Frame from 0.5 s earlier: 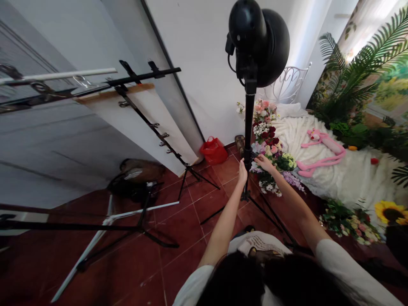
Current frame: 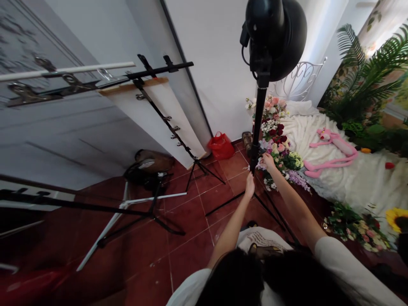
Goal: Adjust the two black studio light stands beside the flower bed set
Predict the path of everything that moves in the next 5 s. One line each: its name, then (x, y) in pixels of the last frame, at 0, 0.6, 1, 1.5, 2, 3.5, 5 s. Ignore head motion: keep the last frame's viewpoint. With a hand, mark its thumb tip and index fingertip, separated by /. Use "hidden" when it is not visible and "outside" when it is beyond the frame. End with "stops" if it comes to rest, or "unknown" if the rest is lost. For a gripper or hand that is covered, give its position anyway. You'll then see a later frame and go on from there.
black light stand with round reflector lamp: (257, 129) (283, 170) (283, 170) (283, 170) (283, 170) (283, 170) (258, 122)
black light stand with red-striped LED light: (403, 248) (403, 248) outside outside outside outside outside
left hand: (250, 175)/(252, 171) (317, 206)/(322, 211) (367, 263)/(363, 273) (363, 262)/(363, 271) (372, 277)/(373, 274) (356, 253)/(361, 255) (256, 160)/(251, 155)
right hand: (261, 153)/(262, 155) (310, 233)/(308, 230) (361, 286)/(356, 279) (366, 282)/(384, 292) outside unknown

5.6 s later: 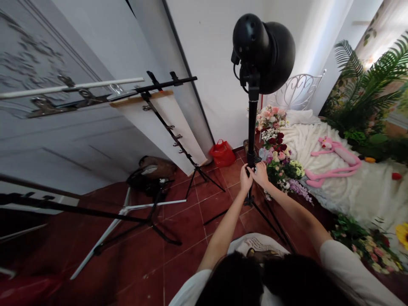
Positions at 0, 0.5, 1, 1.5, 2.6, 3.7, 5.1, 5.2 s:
black light stand with round reflector lamp: (252, 132) (251, 127) (252, 126) (252, 128) (264, 181) stops
left hand: (252, 170)/(248, 164) (251, 167)/(249, 163) (251, 167)/(250, 163) (251, 167)/(250, 163) (353, 276)/(355, 274) outside/(380, 302) (374, 305)/(371, 300) (374, 305)/(371, 300)
right hand: (249, 169)/(251, 168) (247, 139)/(249, 141) (259, 162)/(258, 160) (255, 161)/(255, 159) (341, 291)/(338, 287) outside outside outside

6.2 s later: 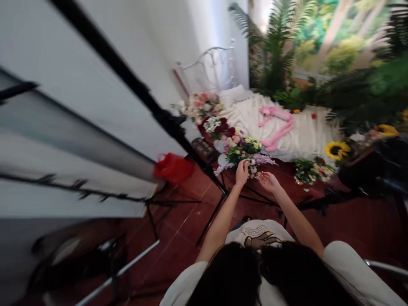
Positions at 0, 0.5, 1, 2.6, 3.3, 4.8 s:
black light stand with round reflector lamp: (174, 129) (174, 129) (172, 125) (173, 130) (179, 134) (215, 171)
left hand: (247, 163)/(248, 160) (201, 176)/(198, 172) (200, 164)/(200, 161) (201, 165)/(199, 161) (203, 167)/(199, 162) (325, 205)/(324, 203)
right hand: (264, 174)/(263, 172) (213, 160)/(211, 163) (208, 158)/(209, 158) (209, 160)/(207, 154) (210, 157)/(210, 158) (323, 214)/(322, 214)

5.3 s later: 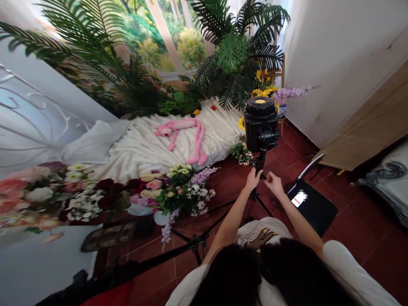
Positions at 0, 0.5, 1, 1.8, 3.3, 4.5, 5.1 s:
black light stand with round reflector lamp: (127, 268) (127, 268) (127, 268) (127, 268) outside outside outside
black light stand with red-striped LED light: (262, 156) (261, 156) (268, 126) (268, 132) hidden hidden hidden
left hand: (261, 171)/(260, 170) (260, 171)/(260, 167) (260, 170)/(259, 165) (260, 170)/(259, 166) (103, 294)/(90, 296) (102, 287)/(90, 287) (96, 289)/(91, 285)
right hand: (264, 181)/(267, 180) (256, 168)/(258, 165) (258, 140)/(260, 135) (265, 178)/(269, 181) (106, 262)/(111, 261) outside/(75, 299) (66, 282)/(58, 284)

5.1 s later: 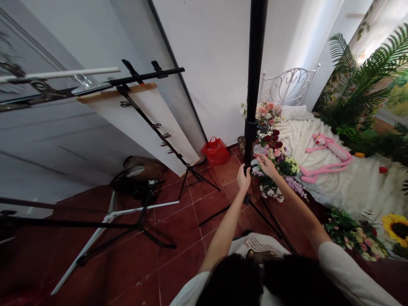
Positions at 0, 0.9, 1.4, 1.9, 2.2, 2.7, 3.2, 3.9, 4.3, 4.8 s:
black light stand with round reflector lamp: (251, 130) (250, 134) (323, 222) stops
black light stand with red-striped LED light: hidden hidden outside outside outside outside outside (402, 305) outside outside
left hand: (248, 168)/(247, 164) (248, 177)/(245, 171) (304, 217)/(304, 213) (372, 300)/(376, 294) (370, 298)/(374, 293) (369, 297)/(372, 291) (362, 293)/(368, 292) (373, 302)/(375, 296) (348, 266)/(353, 264) (268, 188)/(269, 184)
right hand: (257, 158)/(254, 155) (262, 169)/(261, 172) (301, 234)/(300, 232) outside/(350, 305) outside outside (390, 305)/outside outside (334, 281)/(341, 280) (282, 196)/(284, 196)

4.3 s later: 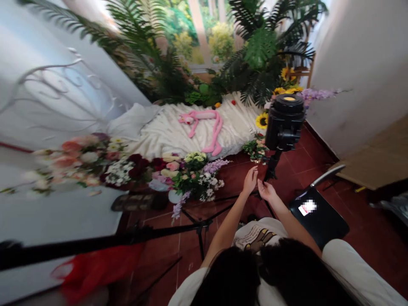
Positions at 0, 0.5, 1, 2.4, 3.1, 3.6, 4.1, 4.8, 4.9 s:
black light stand with round reflector lamp: (124, 236) (124, 236) outside outside outside (3, 248) (145, 232) stops
left hand: (256, 171)/(257, 166) (176, 211)/(176, 205) (130, 245)/(126, 244) (123, 241)/(109, 242) (125, 240)/(116, 237) (132, 242)/(122, 241) (218, 186)/(217, 183) (271, 170)/(271, 165) (271, 169)/(271, 165)
right hand: (262, 182)/(262, 179) (195, 196)/(194, 195) (142, 216)/(143, 220) (67, 266)/(66, 253) (130, 224)/(136, 218) (130, 221)/(140, 219) (232, 190)/(233, 190) (276, 177)/(275, 179) (275, 176)/(275, 177)

